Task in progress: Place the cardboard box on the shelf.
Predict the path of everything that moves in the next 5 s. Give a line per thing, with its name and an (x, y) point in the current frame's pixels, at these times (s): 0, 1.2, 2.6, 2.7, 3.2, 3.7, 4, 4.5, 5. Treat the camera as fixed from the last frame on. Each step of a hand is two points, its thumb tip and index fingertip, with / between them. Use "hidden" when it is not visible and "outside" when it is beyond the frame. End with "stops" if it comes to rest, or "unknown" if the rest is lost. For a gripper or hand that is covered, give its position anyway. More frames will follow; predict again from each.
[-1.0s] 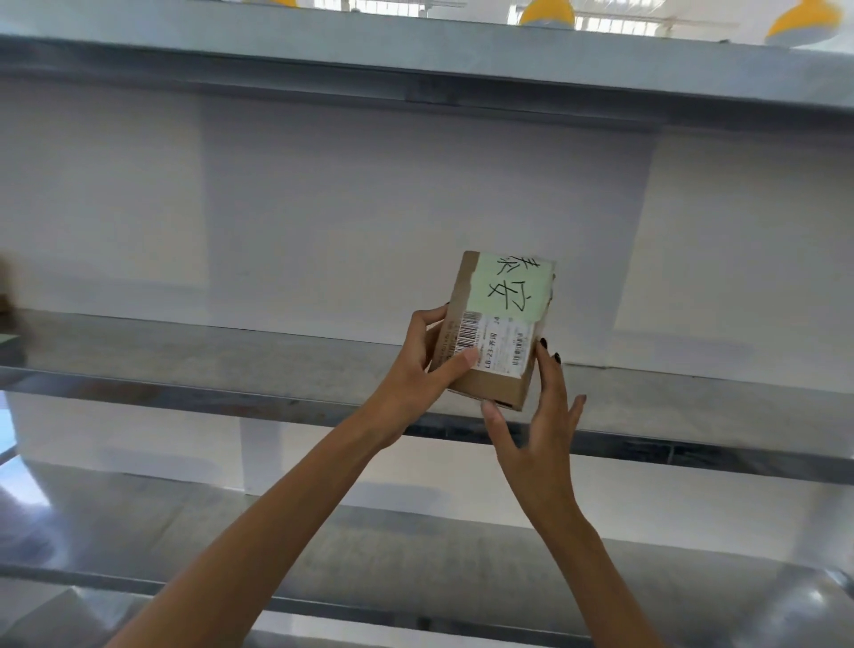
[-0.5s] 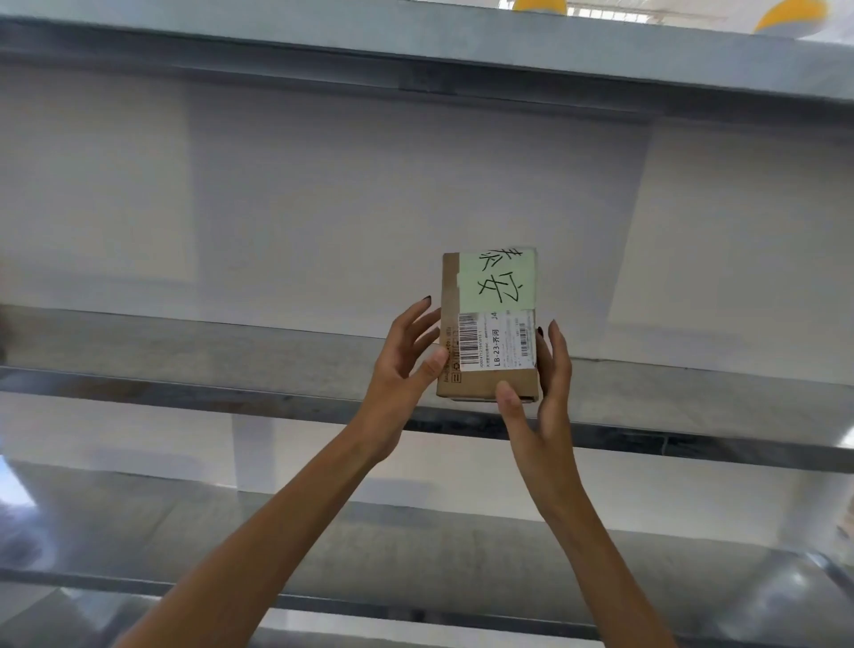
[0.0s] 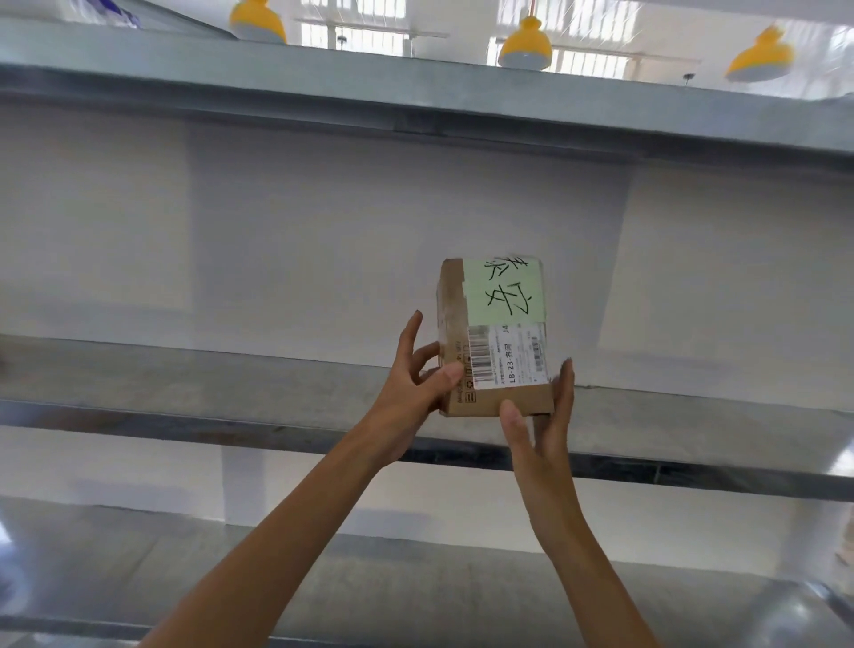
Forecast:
small cardboard box with green 泰安 note: (495, 337) (500, 341) (349, 387) (317, 391) (28, 466) outside outside outside outside
left hand: (476, 376)/(429, 311) (409, 324)/(431, 310) (295, 405)/(283, 368) (258, 414)/(248, 375) outside outside outside outside outside
right hand: (500, 403)/(559, 349) (567, 354)/(563, 338) (399, 406)/(391, 364) (370, 414)/(366, 371) (78, 491)/(137, 428) outside outside outside outside

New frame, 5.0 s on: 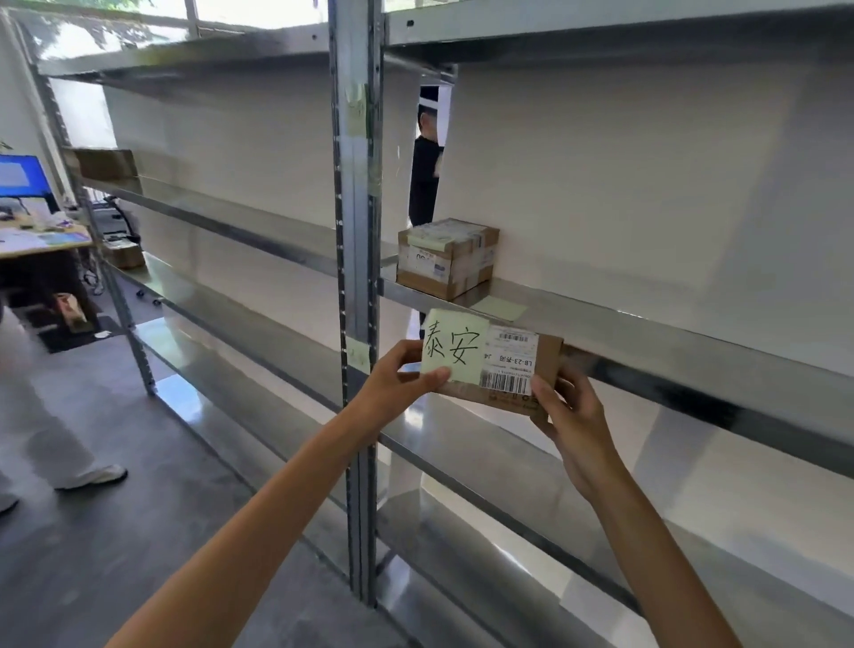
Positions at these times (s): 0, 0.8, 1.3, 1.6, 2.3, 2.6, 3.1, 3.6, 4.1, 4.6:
small cardboard box with green 泰安 note: (490, 361) (477, 411) (477, 425) (442, 392) (407, 379) (411, 386) (428, 396) (430, 397) stops
left hand: (448, 369)/(435, 349) (435, 407)/(425, 399) (439, 417)/(432, 409) (410, 386)/(402, 381) (377, 375)/(375, 367) (381, 380)/(383, 377) (401, 381)/(405, 381) (401, 390)/(409, 389) (409, 399)/(415, 390) (421, 399)/(422, 378)
right hand: (532, 380)/(542, 357) (508, 431)/(533, 422) (505, 447)/(530, 441) (459, 406)/(484, 405) (420, 388)/(441, 395) (423, 393)/(442, 404) (444, 401)/(454, 411) (447, 402)/(454, 406) (449, 412)/(459, 420) (455, 410)/(476, 417)

